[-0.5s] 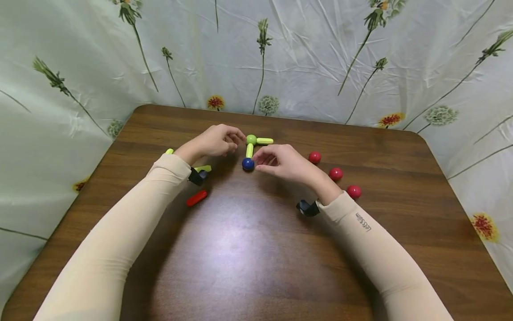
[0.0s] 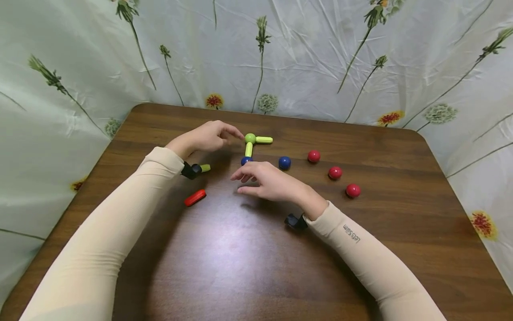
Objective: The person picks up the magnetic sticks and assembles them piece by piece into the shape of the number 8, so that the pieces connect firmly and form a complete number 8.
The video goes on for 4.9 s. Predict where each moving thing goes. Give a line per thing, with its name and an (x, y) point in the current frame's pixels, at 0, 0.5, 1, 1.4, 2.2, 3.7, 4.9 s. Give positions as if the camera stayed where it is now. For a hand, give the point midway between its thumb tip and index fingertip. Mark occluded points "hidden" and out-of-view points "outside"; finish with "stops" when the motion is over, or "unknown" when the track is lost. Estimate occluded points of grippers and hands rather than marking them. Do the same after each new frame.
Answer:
red magnetic stick: (195, 197) (195, 197) (195, 197) (194, 198) (191, 196) (212, 202) (250, 188)
left hand: (231, 139) (227, 145) (231, 141) (229, 140) (241, 135) (254, 138) (246, 141)
right hand: (232, 187) (209, 196) (199, 202) (199, 203) (196, 203) (215, 202) (253, 191)

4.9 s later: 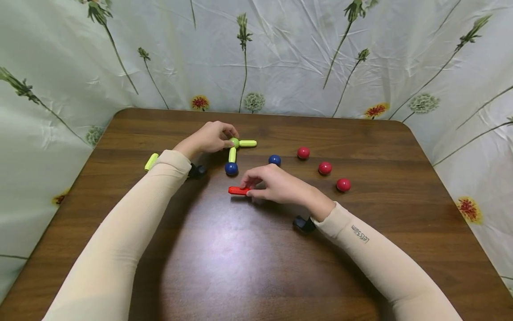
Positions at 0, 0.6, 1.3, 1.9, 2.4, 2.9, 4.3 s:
red magnetic stick: (239, 190) (246, 184) (242, 183) (244, 182) stops
assembly of yellow-green sticks with green and blue balls: (232, 152) (226, 160) stops
left hand: (233, 141) (226, 149) stops
right hand: (242, 192) (248, 186) (243, 185) (246, 181) (246, 178) (247, 179) (272, 154)

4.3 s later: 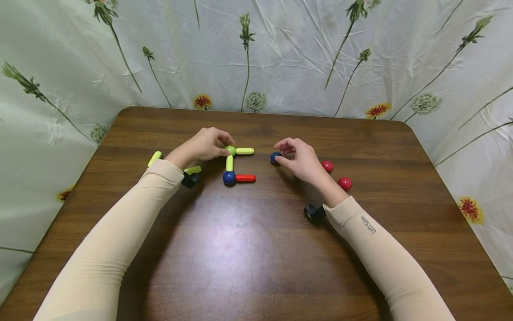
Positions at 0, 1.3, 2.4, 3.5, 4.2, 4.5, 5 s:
blue magnetic ball: (276, 158) (271, 153) (262, 151) stops
right hand: (274, 153) (267, 151) (259, 149) stops

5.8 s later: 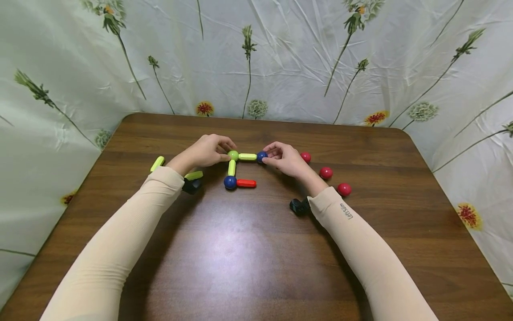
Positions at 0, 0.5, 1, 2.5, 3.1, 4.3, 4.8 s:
left hand: (230, 155) (219, 151) (193, 154) (175, 180) (183, 173) (191, 176) (192, 178)

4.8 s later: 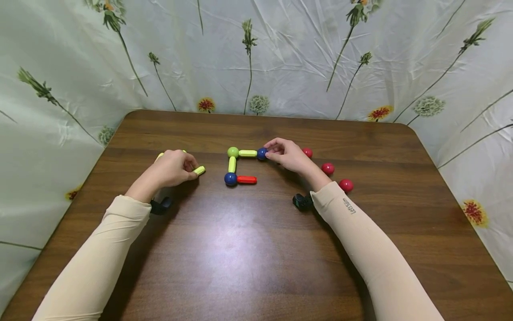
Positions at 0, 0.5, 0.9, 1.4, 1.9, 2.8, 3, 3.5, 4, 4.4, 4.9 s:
yellow-green magnetic stick: (198, 171) (207, 166) (218, 164) (241, 164) (257, 165) (260, 167) stops
left hand: (193, 174) (201, 170) (215, 166) (239, 162) (254, 165) (258, 170) (258, 171) (258, 171) (248, 164) (235, 149) (233, 148)

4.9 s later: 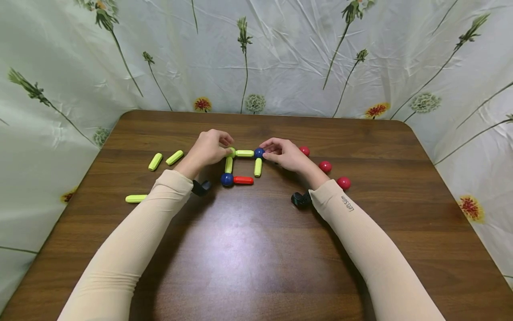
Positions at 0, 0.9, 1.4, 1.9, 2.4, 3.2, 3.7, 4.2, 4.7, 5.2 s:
red magnetic ball: (343, 183) (343, 183) (343, 183) (343, 183) (343, 183) (343, 183) (342, 187) (340, 187) (321, 185) (288, 186)
right hand: (259, 151) (259, 151) (267, 148) (304, 155) (342, 173) (347, 186) (343, 184) (338, 188) (318, 187) (285, 188)

